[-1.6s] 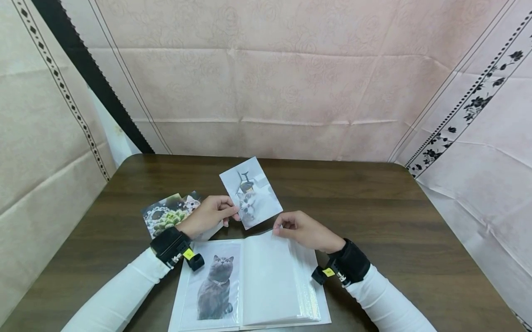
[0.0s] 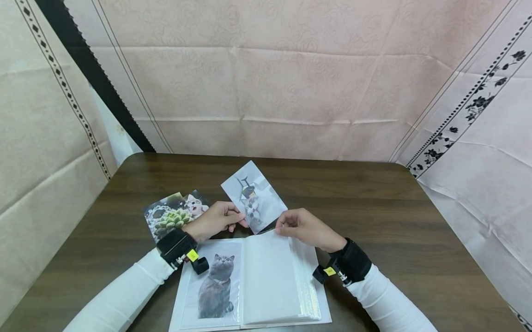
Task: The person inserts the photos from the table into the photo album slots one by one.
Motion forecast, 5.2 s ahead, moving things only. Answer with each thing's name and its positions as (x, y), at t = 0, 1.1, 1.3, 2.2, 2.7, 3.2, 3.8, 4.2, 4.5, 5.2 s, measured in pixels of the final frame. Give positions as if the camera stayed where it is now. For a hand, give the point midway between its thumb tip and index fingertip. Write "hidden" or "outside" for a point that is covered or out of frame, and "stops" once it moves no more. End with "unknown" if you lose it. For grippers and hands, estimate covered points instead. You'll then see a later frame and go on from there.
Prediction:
right hand: (275, 232) (279, 226) (279, 224) (279, 220) stops

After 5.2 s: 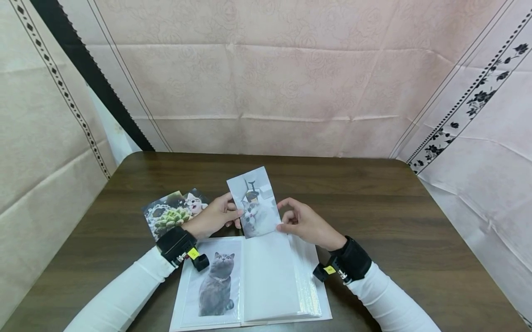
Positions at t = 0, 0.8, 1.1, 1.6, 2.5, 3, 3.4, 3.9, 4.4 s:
pale gray kitten photo: (255, 202) (256, 205) (256, 204) (256, 207) (257, 209) (259, 212) (260, 214) (260, 217) (261, 219)
left hand: (241, 206) (241, 217) (241, 217) (241, 218) (240, 194) (242, 197) (243, 199) stops

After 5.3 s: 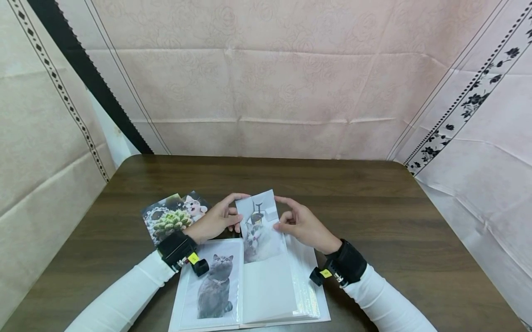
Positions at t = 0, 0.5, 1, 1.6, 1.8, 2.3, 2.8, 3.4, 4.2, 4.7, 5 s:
pale gray kitten photo: (259, 226) (261, 229) (261, 231) (261, 233) (261, 234) (261, 236) (262, 237) (262, 238) (262, 241) stops

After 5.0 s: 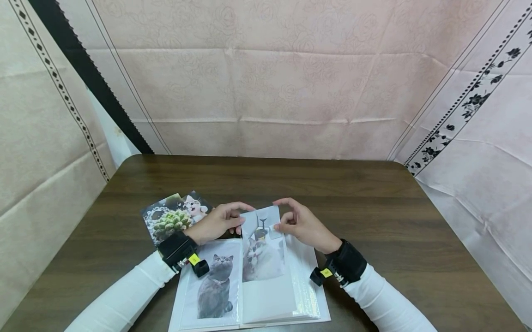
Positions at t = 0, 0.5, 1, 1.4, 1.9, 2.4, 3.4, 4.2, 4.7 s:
pale gray kitten photo: (263, 243) (262, 245) (263, 248) (263, 251) (263, 254) (263, 258) (265, 267) (266, 272) (266, 272)
left hand: (247, 215) (248, 217) (248, 218) (249, 220) (249, 223) (250, 225) (249, 230) (250, 232) (253, 236)
right hand: (273, 216) (272, 217) (273, 218) (273, 219) (272, 221) (272, 222) stops

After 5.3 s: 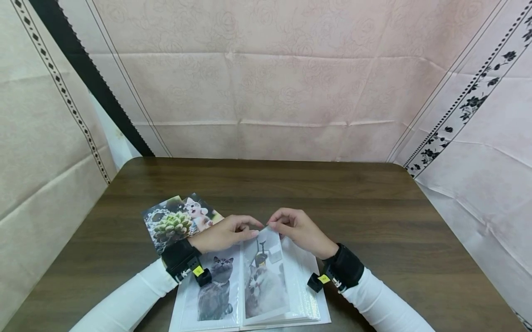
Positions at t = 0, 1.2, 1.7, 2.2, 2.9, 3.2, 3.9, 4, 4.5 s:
pale gray kitten photo: (264, 274) (258, 271) (251, 271) hidden hidden hidden hidden hidden hidden
white photo album sleeve page: (264, 275) (258, 273) (251, 272) (240, 273) (226, 276) (221, 279) (214, 281) stops
left hand: (258, 231) (252, 235) (244, 232) (236, 228) (222, 228) (217, 232) (214, 241) (214, 242) (213, 246)
right hand: (268, 225) (265, 222) (264, 227) (265, 233) (263, 237) (263, 238) (263, 237) (263, 238) (253, 234)

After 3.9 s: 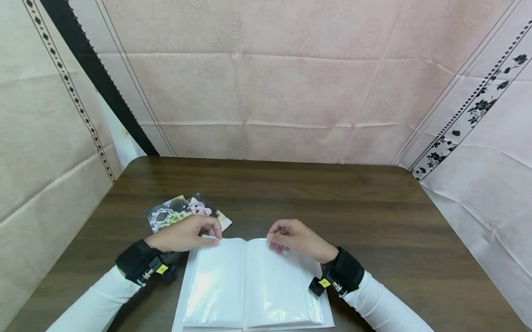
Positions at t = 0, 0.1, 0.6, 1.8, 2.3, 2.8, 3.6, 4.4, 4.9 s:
white tiger cub photo: (199, 211) (199, 211) (199, 211) (199, 211) (199, 211) (199, 216) (197, 210) (211, 201) (217, 198)
right hand: (267, 239) (267, 239) (257, 235) (223, 219) (218, 217) (212, 216) (211, 209) (226, 199) (231, 197)

